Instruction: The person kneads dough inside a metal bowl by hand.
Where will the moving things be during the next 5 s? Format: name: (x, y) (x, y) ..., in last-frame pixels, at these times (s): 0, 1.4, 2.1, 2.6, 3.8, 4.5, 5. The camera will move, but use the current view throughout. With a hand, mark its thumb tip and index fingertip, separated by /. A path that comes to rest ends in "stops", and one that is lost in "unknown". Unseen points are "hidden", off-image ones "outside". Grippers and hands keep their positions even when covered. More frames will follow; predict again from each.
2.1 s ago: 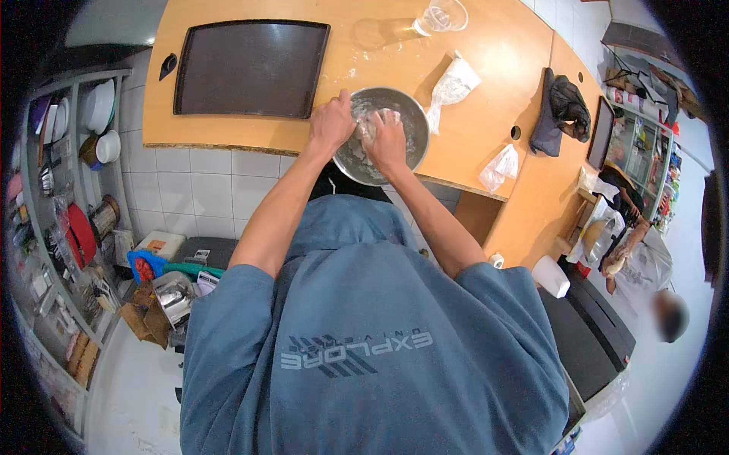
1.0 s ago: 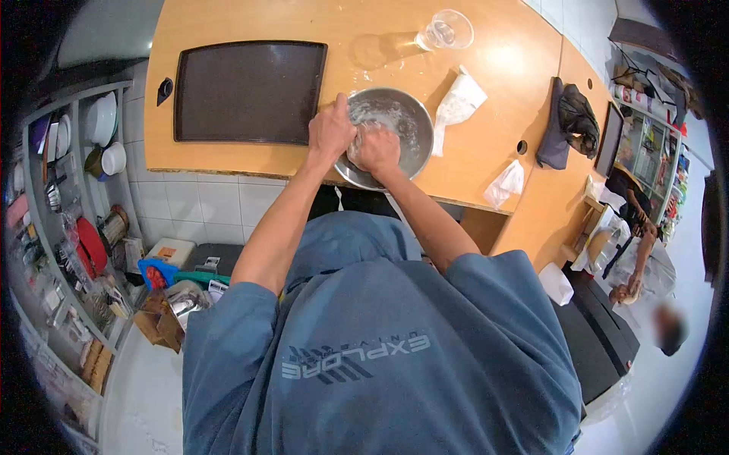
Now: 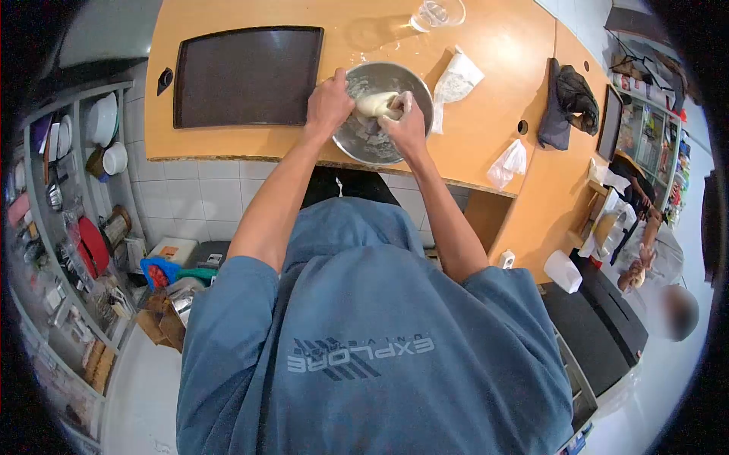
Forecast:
pale dough ball: (377, 106) (364, 128) (368, 112) (373, 105) (373, 110) (371, 118) (373, 108)
left hand: (347, 87)/(342, 80) (345, 92)/(343, 84) (346, 86)/(344, 77) (344, 89)/(342, 79) (356, 74)/(350, 68) stops
right hand: (381, 119)/(393, 102) (351, 122)/(360, 117) (361, 83)/(367, 91) (376, 114)/(385, 89) (363, 104)/(373, 94) (357, 109)/(367, 108) (366, 80)/(372, 86)

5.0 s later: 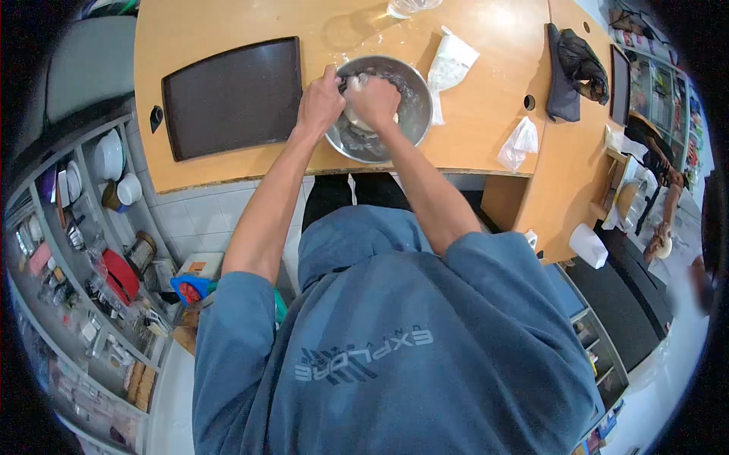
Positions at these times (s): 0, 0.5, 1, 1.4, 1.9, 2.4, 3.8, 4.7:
pale dough ball: (364, 110) (370, 95) (371, 115) (367, 119) (368, 131) (366, 122) (362, 118) (359, 105)
left hand: (336, 82)/(333, 79) (339, 83)/(334, 77) (343, 84)/(338, 76) (347, 82)/(340, 75) (351, 85)/(345, 79) (348, 89)/(342, 83) (338, 91)/(332, 82) (335, 86)/(328, 79)
right hand: (350, 83)/(360, 87) (370, 110)/(375, 84) (366, 129)/(381, 101) (355, 117)/(370, 98) (362, 124)/(371, 124) (360, 103)/(372, 99) (354, 131)/(371, 103) (347, 102)/(362, 85)

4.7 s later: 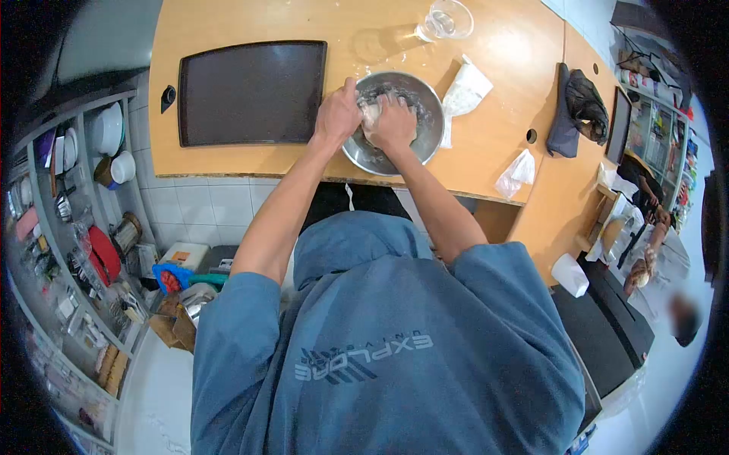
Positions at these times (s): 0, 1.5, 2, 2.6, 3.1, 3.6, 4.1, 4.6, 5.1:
pale dough ball: (375, 119) (375, 133) (372, 128) (380, 123) (379, 132) (375, 129) (377, 120) (381, 142) (379, 142)
metal mixing bowl: (392, 123) (393, 129) (391, 128) (392, 125) (392, 127) (392, 127) (391, 129) (394, 138) (395, 131)
right hand: (364, 114)/(381, 100) (369, 133)/(380, 136) (364, 118)/(378, 114) (384, 128)/(386, 115) (381, 135)/(390, 111) (376, 135)/(383, 112) (390, 127)/(391, 104) (384, 131)/(387, 127) (370, 128)/(385, 128)

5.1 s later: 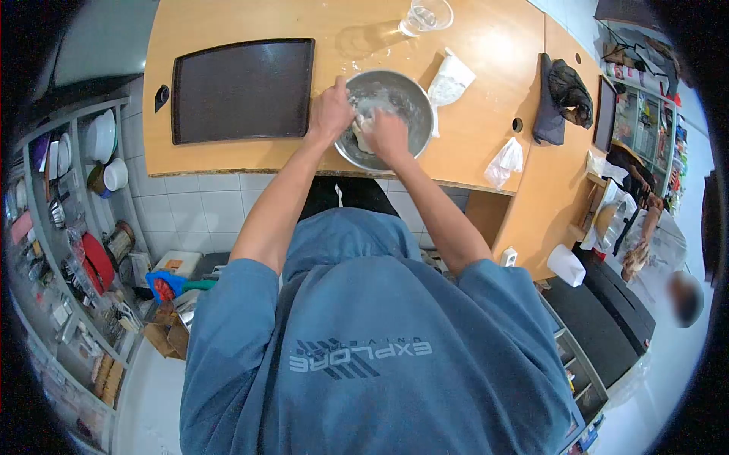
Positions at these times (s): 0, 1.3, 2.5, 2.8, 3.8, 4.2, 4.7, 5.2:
right hand: (358, 118)/(372, 118) (356, 129)/(366, 129) (376, 124)/(380, 108) (369, 142)/(377, 116) (365, 128)/(372, 130) (356, 122)/(365, 121) (357, 106)/(366, 107) (374, 147)/(377, 119)

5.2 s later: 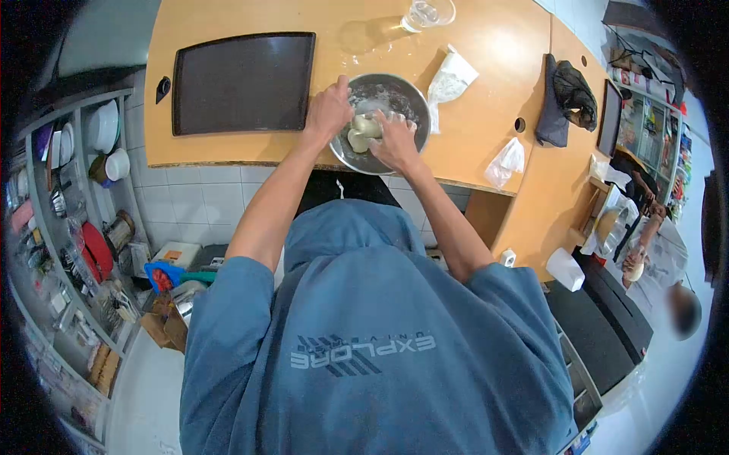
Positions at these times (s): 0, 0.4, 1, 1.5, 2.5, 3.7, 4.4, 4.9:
pale dough ball: (364, 132) (367, 119) (367, 127) (364, 133) (363, 120) (371, 121) (366, 108) (368, 109)
right hand: (372, 142)/(376, 114) (360, 129)/(373, 109) (361, 125)/(374, 118) (355, 123)/(364, 127) (357, 107)/(369, 104) (374, 115)/(379, 110) (375, 125)/(380, 97) (359, 117)/(381, 95)

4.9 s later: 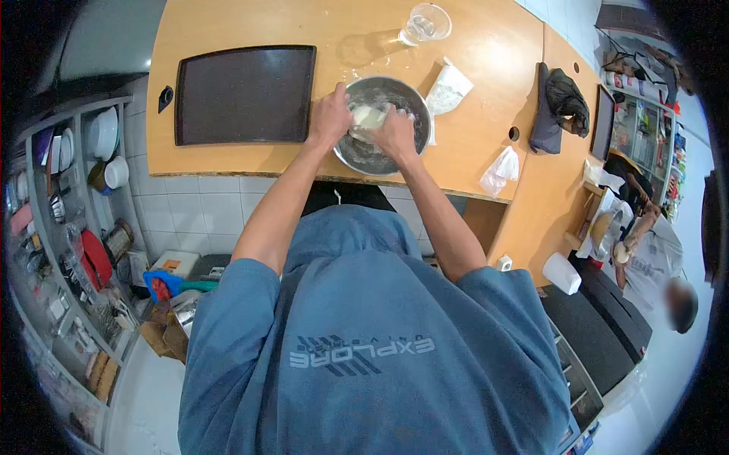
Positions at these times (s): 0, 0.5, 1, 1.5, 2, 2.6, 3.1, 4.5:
right hand: (359, 130)/(380, 108) (365, 126)/(370, 109) (368, 131)/(382, 104) (359, 127)/(370, 108) (357, 110)/(370, 104) (358, 117)/(374, 99) (359, 127)/(374, 105) (361, 129)/(377, 115)

